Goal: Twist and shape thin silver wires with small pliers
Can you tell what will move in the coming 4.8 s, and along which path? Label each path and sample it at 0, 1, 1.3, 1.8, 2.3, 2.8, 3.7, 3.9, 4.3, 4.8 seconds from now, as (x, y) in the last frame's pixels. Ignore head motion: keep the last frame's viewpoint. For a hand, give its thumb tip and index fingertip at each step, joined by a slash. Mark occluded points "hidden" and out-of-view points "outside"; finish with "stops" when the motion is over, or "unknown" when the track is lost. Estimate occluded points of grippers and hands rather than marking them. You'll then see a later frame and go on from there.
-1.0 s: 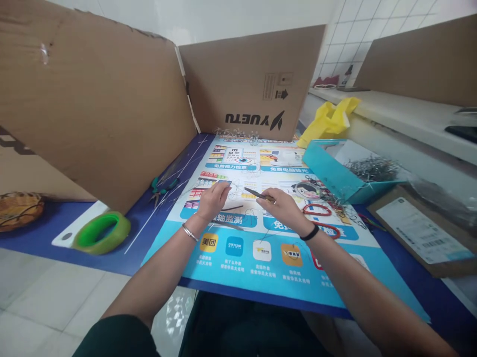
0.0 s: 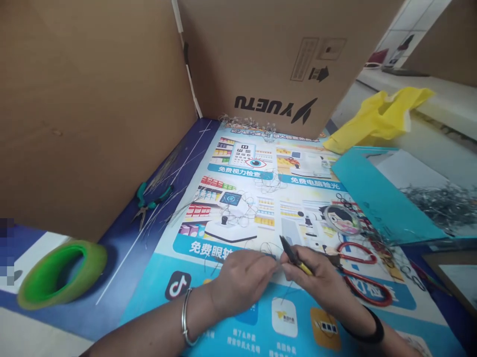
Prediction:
yellow-handled pliers: (294, 258) (295, 231) (292, 234) (292, 231) (300, 228) (290, 228) (302, 230) (304, 234) (304, 236) (301, 229)
thin silver wire: (278, 265) (288, 250) (282, 246) (285, 251) (284, 243) (278, 241) (284, 245) (285, 249) (284, 248) (283, 243)
left hand: (271, 269)/(275, 268) (295, 250)/(291, 265) (295, 251)/(288, 266) (292, 255)/(286, 267) (285, 246)/(284, 256) (271, 235)/(274, 249) (280, 255)/(277, 266) (282, 254)/(278, 267) (281, 254)/(278, 266) (281, 249)/(281, 261)
right hand: (282, 263)/(284, 267) (284, 231)/(285, 236) (280, 233)/(282, 240) (281, 237)/(284, 241) (287, 232)/(290, 237) (285, 236)/(283, 237) (289, 242)/(286, 234) (292, 245)/(288, 241) (291, 245)/(290, 248) (288, 237)/(288, 243)

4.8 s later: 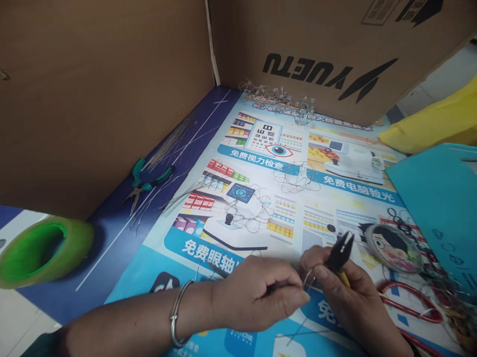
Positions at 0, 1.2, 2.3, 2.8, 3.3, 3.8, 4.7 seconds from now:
yellow-handled pliers: (338, 260) (332, 248) (331, 246) (331, 246) (330, 246) (328, 247) (323, 256)
thin silver wire: (308, 278) (304, 265) (303, 264) (303, 264) (303, 263) (303, 261) (296, 274)
looped silver wire piece: (248, 213) (248, 213) (257, 215) (257, 215) (255, 213) (253, 206) (277, 239)
left hand: (307, 295)/(302, 308) (237, 225)/(251, 223) (244, 222)/(250, 226) (243, 222)/(250, 225) (241, 216)/(248, 220) (246, 210)/(240, 207) (271, 249)/(262, 246)
right hand: (315, 268)/(312, 272) (311, 257)/(307, 265) (311, 257)/(307, 264) (311, 256)/(307, 263) (312, 256)/(308, 263) (310, 256)/(306, 261) (305, 270)/(298, 274)

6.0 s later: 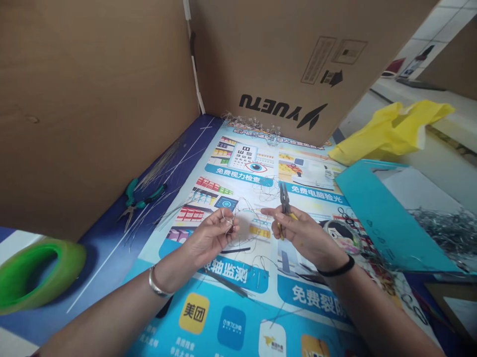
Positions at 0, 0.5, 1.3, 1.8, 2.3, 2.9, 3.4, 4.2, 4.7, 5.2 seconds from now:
yellow-handled pliers: (285, 204) (282, 209) (294, 209) (286, 204) (285, 207) (286, 205) (287, 204) (294, 203) (291, 204) (292, 208)
thin silver wire: (265, 218) (265, 227) (275, 225) (268, 217) (263, 221) (265, 219) (267, 219) (269, 216) stops
looped silver wire piece: (234, 218) (239, 224) (248, 215) (248, 214) (247, 216) (256, 217) (257, 221) (251, 214) (251, 214) (254, 218)
left hand: (233, 224)/(230, 217) (236, 224)/(234, 220) (249, 203)/(244, 199) (253, 201)/(249, 204) (253, 204)/(249, 201) (255, 218)/(260, 211) (252, 215)/(255, 216) (246, 206)/(245, 209) (245, 208)/(244, 211) (249, 212)/(248, 215)
right hand: (276, 214)/(276, 216) (275, 219)/(275, 222) (285, 220)/(285, 224) (277, 213)/(277, 220) (276, 216)/(276, 223) (279, 215)/(280, 223) (278, 214)/(279, 220) (282, 208)/(282, 212) (280, 210)/(279, 215) (279, 212)/(279, 217)

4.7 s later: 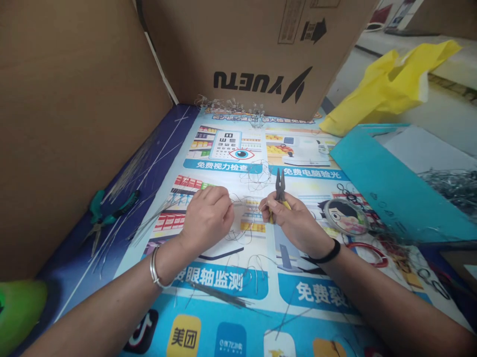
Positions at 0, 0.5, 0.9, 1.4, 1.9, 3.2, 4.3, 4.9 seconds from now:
yellow-handled pliers: (281, 190) (284, 195) (278, 196) (272, 211) (264, 216) (262, 214) (260, 212) (272, 213)
thin silver wire: (256, 206) (259, 208) (257, 205) (252, 209) (247, 214) (249, 211) (244, 209) (248, 207)
looped silver wire piece: (238, 209) (242, 214) (244, 215) (245, 218) (242, 223) (246, 219) (237, 211) (239, 210)
left hand: (230, 204)/(230, 207) (235, 208)/(234, 212) (239, 211)/(238, 216) (241, 214)/(242, 217) (242, 214)/(245, 216) (247, 211)/(253, 213) (239, 199)/(238, 207) (237, 200)/(238, 207)
right hand: (269, 200)/(269, 206) (269, 203)/(270, 208) (266, 203)/(267, 206) (268, 211)/(261, 209) (268, 212)/(258, 214) (263, 212)/(256, 212) (274, 211)/(270, 214) (288, 215)/(284, 217)

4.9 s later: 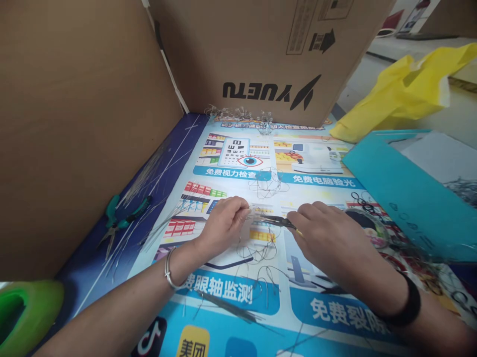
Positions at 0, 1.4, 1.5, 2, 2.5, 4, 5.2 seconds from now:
yellow-handled pliers: (282, 222) (269, 227) stops
thin silver wire: (258, 215) (254, 222) (255, 222) (257, 223) stops
left hand: (247, 208)/(247, 215) (252, 215)/(252, 220) (252, 215)/(252, 220) (253, 224)/(256, 228) (254, 226)/(258, 231) (257, 222)/(256, 227) (251, 221)/(254, 230)
right hand: (299, 225)/(295, 227) (289, 229)/(284, 233) (290, 229)/(285, 233) (290, 232)/(286, 237) (293, 233)/(289, 240) (296, 233)/(287, 231) (295, 233)/(287, 233)

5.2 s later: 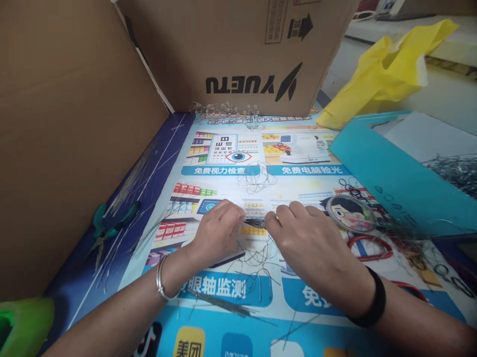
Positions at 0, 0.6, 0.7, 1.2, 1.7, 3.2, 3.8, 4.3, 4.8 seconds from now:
yellow-handled pliers: (260, 223) (260, 223) (260, 222) (260, 221) (260, 222) (280, 222) (273, 220) stops
left hand: (239, 217)/(242, 226) (239, 216)/(242, 223) (239, 215)/(241, 222) (240, 215)/(242, 221) (237, 218)/(243, 225) (237, 215)/(242, 217) (239, 216)/(245, 211) (244, 216)/(249, 217) (244, 214)/(248, 217)
right hand: (283, 225)/(275, 226) (282, 223)/(277, 227) (284, 223)/(278, 227) (283, 221)/(278, 226) (280, 222)/(276, 226) (289, 226)/(295, 225) (293, 221)/(292, 228) stops

